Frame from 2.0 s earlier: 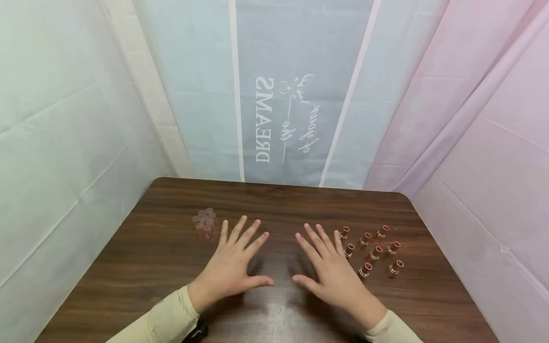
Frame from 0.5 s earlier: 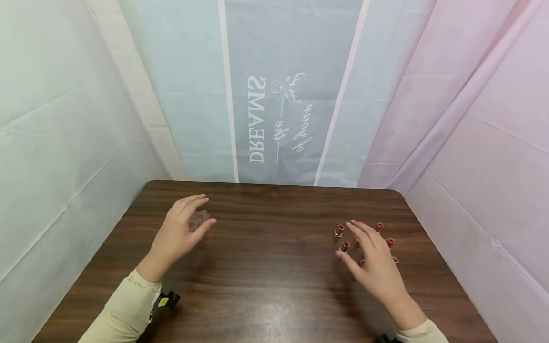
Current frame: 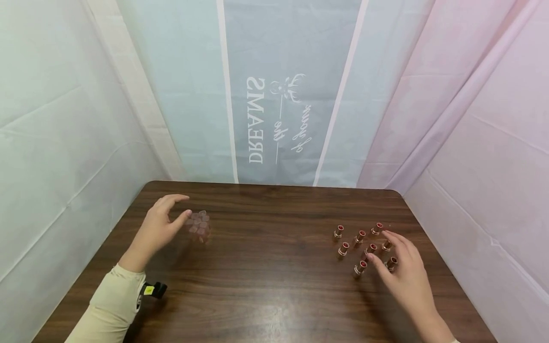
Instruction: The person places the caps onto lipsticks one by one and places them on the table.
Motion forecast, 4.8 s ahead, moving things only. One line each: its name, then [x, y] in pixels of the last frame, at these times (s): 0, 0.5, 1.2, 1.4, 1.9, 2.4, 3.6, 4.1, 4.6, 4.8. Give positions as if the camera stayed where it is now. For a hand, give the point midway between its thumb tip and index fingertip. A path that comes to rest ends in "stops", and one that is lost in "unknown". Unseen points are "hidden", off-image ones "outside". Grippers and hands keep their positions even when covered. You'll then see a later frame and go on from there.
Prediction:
red lipstick in gold tube: [391, 264] [391, 264] [391, 264] [391, 264] [389, 264] [391, 260] [356, 211] [324, 204] [303, 208] [300, 211]
clear plastic lipstick cap: hidden [191, 224] [191, 223] [191, 224] [191, 224] [190, 224] [191, 211] [204, 216] [213, 218] [217, 219]
left hand: [190, 207] [182, 215] [191, 227] [191, 227] [192, 227] [187, 225] [191, 212] [207, 217] [218, 223] [221, 225]
right hand: [383, 247] [402, 252] [399, 260] [398, 265] [394, 271] [394, 267] [360, 222] [329, 216] [307, 219] [303, 221]

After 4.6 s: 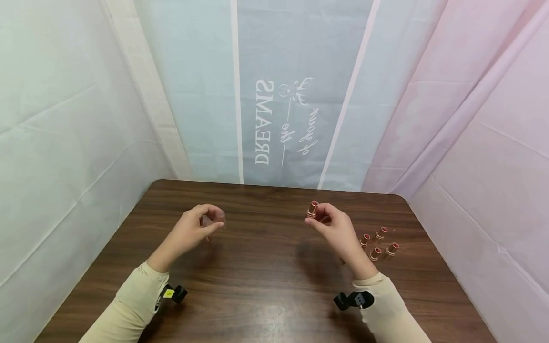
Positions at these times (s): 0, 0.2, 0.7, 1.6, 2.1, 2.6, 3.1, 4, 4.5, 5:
red lipstick in gold tube: [312, 209] [308, 212] [304, 216] [288, 226] [286, 228] stops
clear plastic lipstick cap: [221, 217] [225, 218] [230, 222] [256, 215] [279, 208] [286, 213] [287, 216] [289, 220] stops
left hand: [225, 223] [228, 224] [233, 228] [260, 219] [283, 211] [290, 216] [292, 218] [293, 224] [292, 227] [291, 229]
right hand: [313, 220] [309, 223] [305, 227] [290, 235] [288, 238] [287, 238] [287, 238] [289, 235] [288, 237] [286, 240]

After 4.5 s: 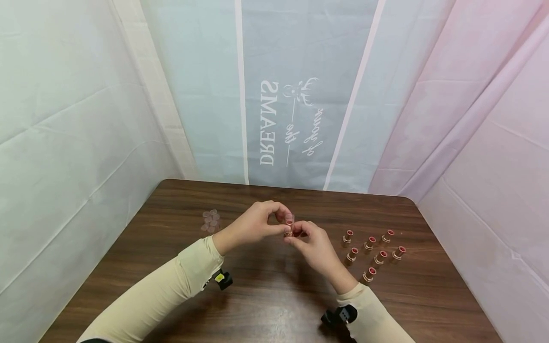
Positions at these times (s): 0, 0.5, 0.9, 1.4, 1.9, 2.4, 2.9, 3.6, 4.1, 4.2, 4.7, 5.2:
red lipstick in gold tube: [289, 231] [288, 231] [286, 230] [285, 226] [274, 209] [259, 207] [253, 216] stops
clear plastic lipstick cap: [290, 222] [289, 223] [287, 223] [287, 219] [275, 202] [260, 201] [254, 210] stops
left hand: [294, 228] [293, 229] [287, 229] [261, 227] [253, 224] [245, 218] [232, 209] [219, 202] [206, 213] [204, 216] [199, 228] [207, 233]
right hand: [290, 238] [289, 241] [287, 241] [286, 236] [273, 218] [259, 214] [256, 223] [255, 224] [269, 205] [275, 203] [332, 216] [378, 224]

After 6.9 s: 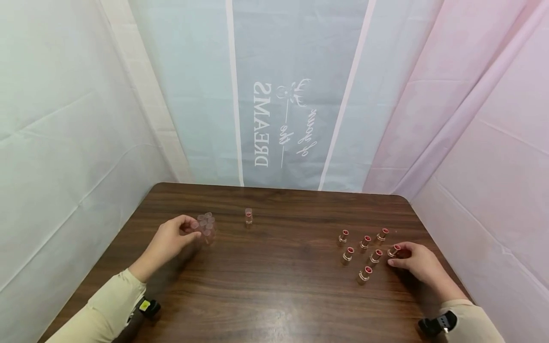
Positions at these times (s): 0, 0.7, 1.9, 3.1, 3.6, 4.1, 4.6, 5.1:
red lipstick in gold tube: [394, 251] [392, 250] [323, 207] [269, 220] [267, 219] stops
clear plastic lipstick cap: [199, 227] [212, 220] [251, 202] [268, 202] [267, 205] stops
left hand: [199, 232] [214, 224] [254, 204] [274, 204] [273, 208] [272, 211] stops
right hand: [398, 258] [397, 258] [326, 217] [271, 228] [268, 227] stops

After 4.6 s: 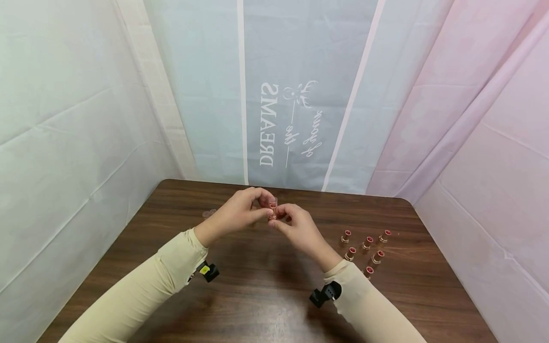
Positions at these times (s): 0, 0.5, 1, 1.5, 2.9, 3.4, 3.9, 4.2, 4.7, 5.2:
left hand: [277, 210] [275, 213] [262, 210] [250, 213] [233, 206] [209, 200] [203, 211] [206, 217] [209, 220] [209, 221]
right hand: [274, 221] [271, 223] [269, 215] [270, 212] [267, 222] [273, 206] [302, 221] [329, 227] [366, 236] [372, 258]

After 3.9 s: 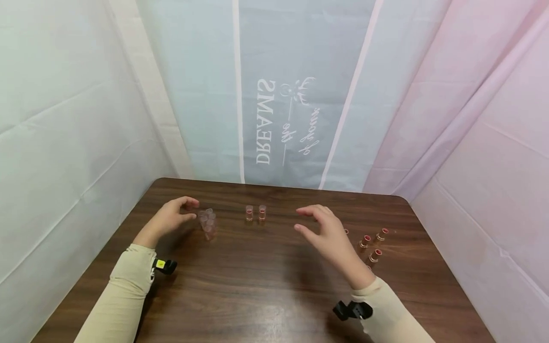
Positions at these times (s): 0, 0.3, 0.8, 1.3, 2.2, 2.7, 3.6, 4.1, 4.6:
red lipstick in gold tube: [365, 274] [365, 274] [365, 274] [365, 274] [366, 273] [366, 273] [351, 227] [313, 205] [285, 211]
clear plastic lipstick cap: [202, 216] [202, 216] [201, 217] [202, 217] [193, 200] [202, 198] [229, 208] [243, 218] [246, 220]
left hand: [198, 211] [201, 217] [204, 220] [205, 221] [195, 204] [205, 201] [232, 212] [246, 223] [250, 226]
right hand: [300, 221] [328, 227] [365, 235] [370, 258] [368, 276] [363, 278] [351, 239] [312, 214] [289, 221]

